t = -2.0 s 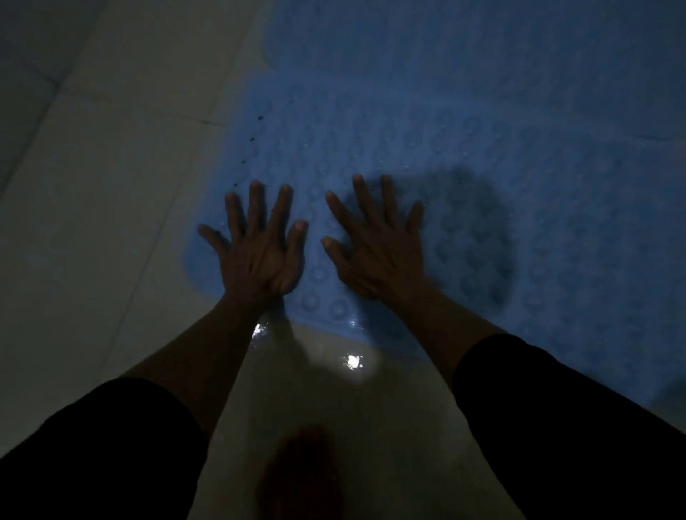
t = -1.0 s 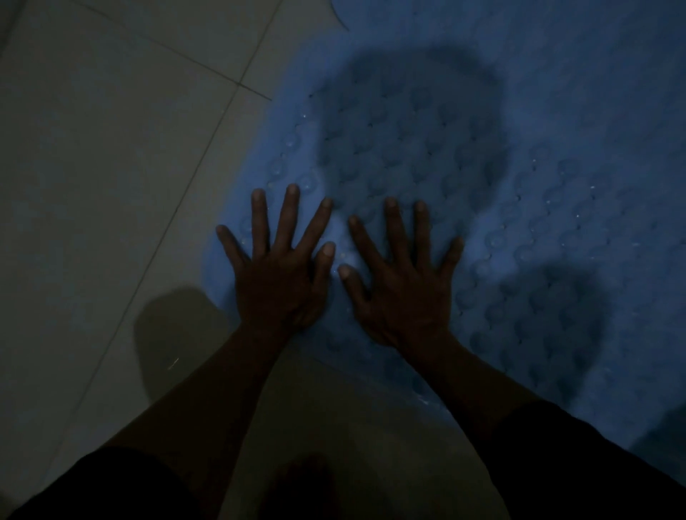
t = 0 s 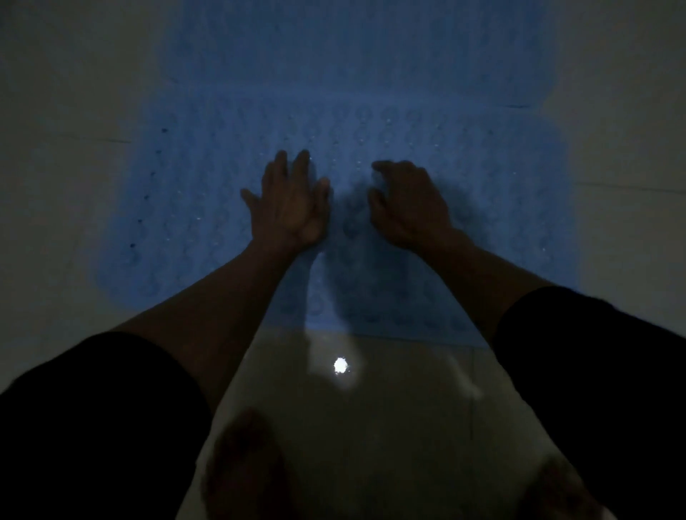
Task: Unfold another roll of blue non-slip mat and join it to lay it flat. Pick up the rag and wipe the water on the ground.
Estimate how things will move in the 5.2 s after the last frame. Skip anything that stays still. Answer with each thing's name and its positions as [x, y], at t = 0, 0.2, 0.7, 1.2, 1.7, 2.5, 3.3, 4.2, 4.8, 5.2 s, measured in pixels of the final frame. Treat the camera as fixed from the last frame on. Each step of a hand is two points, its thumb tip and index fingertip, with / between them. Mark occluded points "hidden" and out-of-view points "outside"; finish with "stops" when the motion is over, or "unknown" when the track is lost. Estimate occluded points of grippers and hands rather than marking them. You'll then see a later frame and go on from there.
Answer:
left hand: [324, 178]/[301, 151] [366, 154]/[346, 128] outside unknown
right hand: [372, 192]/[377, 166] [421, 169]/[421, 143] [539, 20]/outside unknown

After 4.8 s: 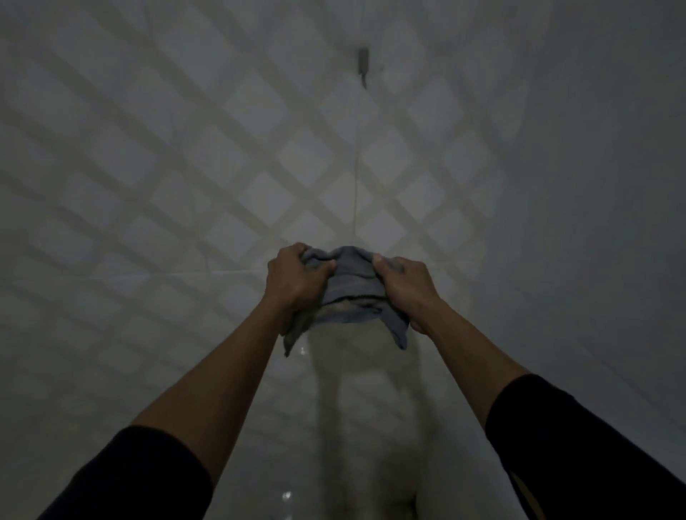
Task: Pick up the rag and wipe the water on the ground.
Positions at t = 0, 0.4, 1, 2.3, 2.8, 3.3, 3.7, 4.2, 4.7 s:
gray cloth rag: [349, 287] [370, 414] outside outside outside outside outside outside outside
left hand: [336, 262]/[323, 261] [352, 406]/[332, 389] outside outside outside outside/[309, 517] outside outside outside
right hand: [375, 253]/[375, 279] [391, 395]/[399, 400] outside outside outside outside/[337, 516] outside outside outside

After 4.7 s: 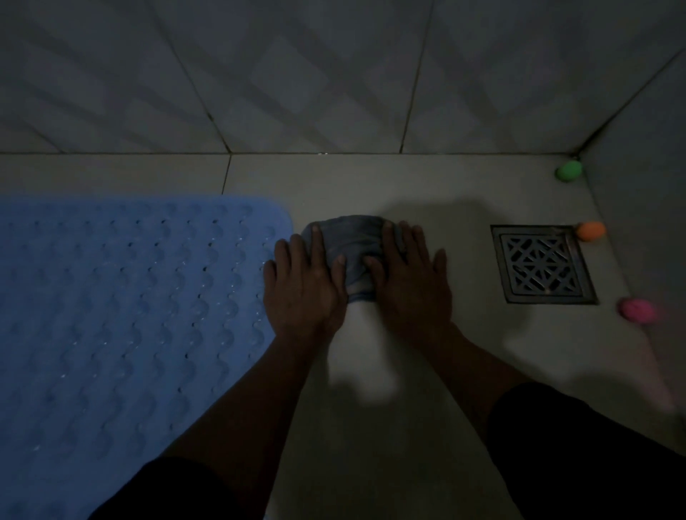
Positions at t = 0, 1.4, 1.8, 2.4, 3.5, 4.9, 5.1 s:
gray cloth rag: [355, 256] [356, 318] [361, 342] [350, 461] outside outside outside
left hand: [338, 258]/[308, 231] [330, 318]/[315, 283] [330, 342]/[316, 312] [324, 480]/[298, 436] outside outside outside
right hand: [372, 257]/[390, 222] [372, 332]/[395, 287] [377, 361]/[400, 313] [376, 482]/[391, 419] outside outside outside

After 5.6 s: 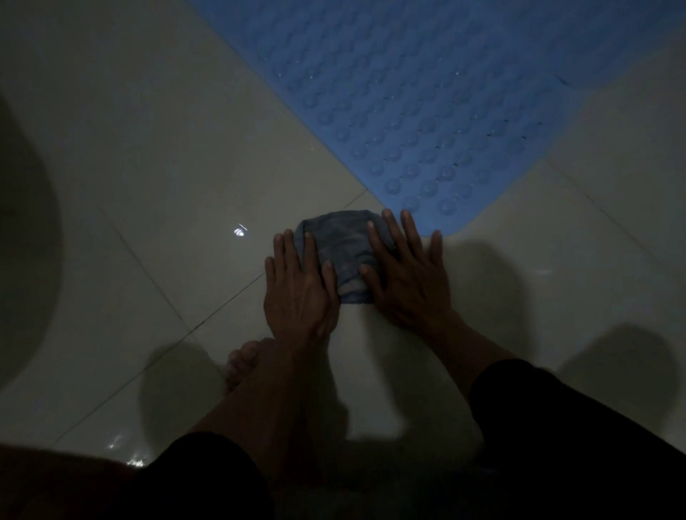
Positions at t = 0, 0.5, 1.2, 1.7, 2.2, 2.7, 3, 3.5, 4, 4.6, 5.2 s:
gray cloth rag: [346, 254] [306, 217] [250, 127] [228, 107] [193, 62] [157, 9] outside outside outside outside outside
left hand: [325, 261]/[302, 234] [286, 226]/[261, 205] [230, 134]/[206, 119] [210, 113]/[190, 103] [178, 71]/[152, 57] [138, 13]/[114, 3] outside outside outside outside outside
right hand: [367, 265]/[376, 226] [329, 222]/[335, 184] [270, 125]/[276, 92] [249, 102]/[253, 71] [208, 53]/[211, 26] [170, 1]/outside outside outside outside outside outside

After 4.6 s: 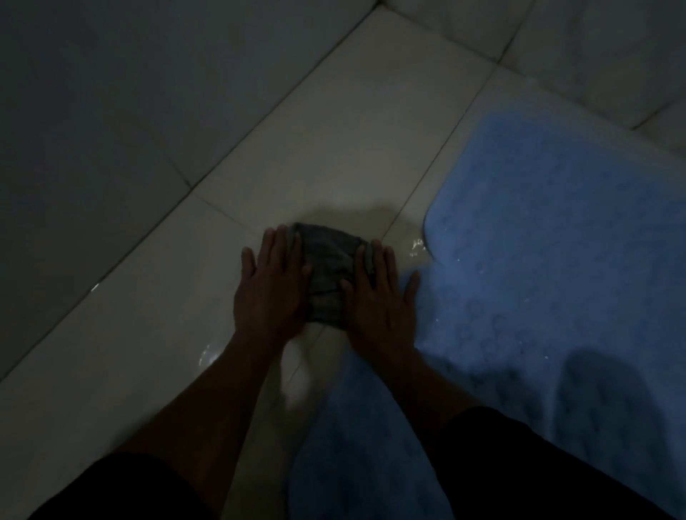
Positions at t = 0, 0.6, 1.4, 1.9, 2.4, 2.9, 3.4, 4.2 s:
gray cloth rag: [328, 272] [347, 246] [408, 185] [436, 142] [445, 120] [447, 117] [464, 93] [501, 86]
left hand: [307, 266]/[292, 235] [326, 242]/[315, 215] [390, 176]/[380, 149] [428, 130]/[412, 107] [437, 109]/[421, 91] [434, 111]/[420, 91] [456, 90]/[448, 66] [491, 78]/[483, 56]
right hand: [347, 281]/[363, 248] [363, 256]/[382, 226] [415, 196]/[444, 166] [449, 150]/[461, 142] [462, 121]/[471, 120] [463, 120]/[477, 111] [470, 112]/[494, 89] [510, 100]/[538, 69]

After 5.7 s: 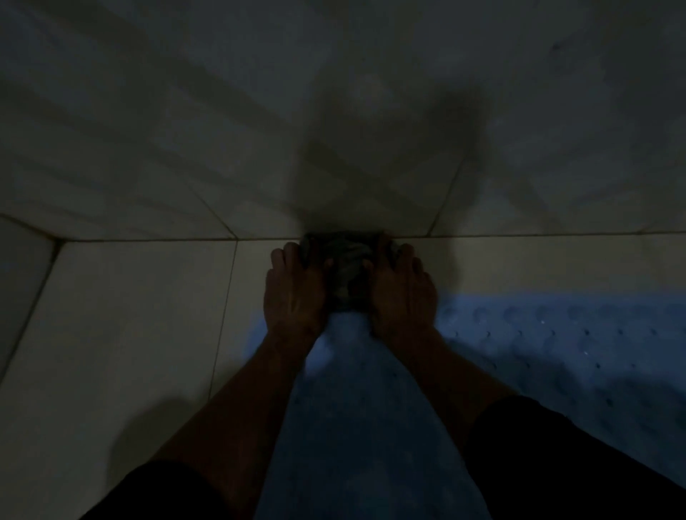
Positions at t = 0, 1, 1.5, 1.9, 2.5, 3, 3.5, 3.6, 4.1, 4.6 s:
gray cloth rag: [346, 269] [489, 267] [535, 265] [571, 266] [644, 265] outside outside outside outside outside
left hand: [322, 259]/[308, 252] [480, 259]/[447, 245] [525, 256]/[487, 243] [551, 252]/[524, 248] [635, 260]/[593, 243] outside outside outside outside outside
right hand: [369, 263]/[387, 231] [517, 274]/[526, 254] [570, 253]/[566, 235] [599, 257]/[605, 235] [673, 261]/outside outside outside outside outside outside

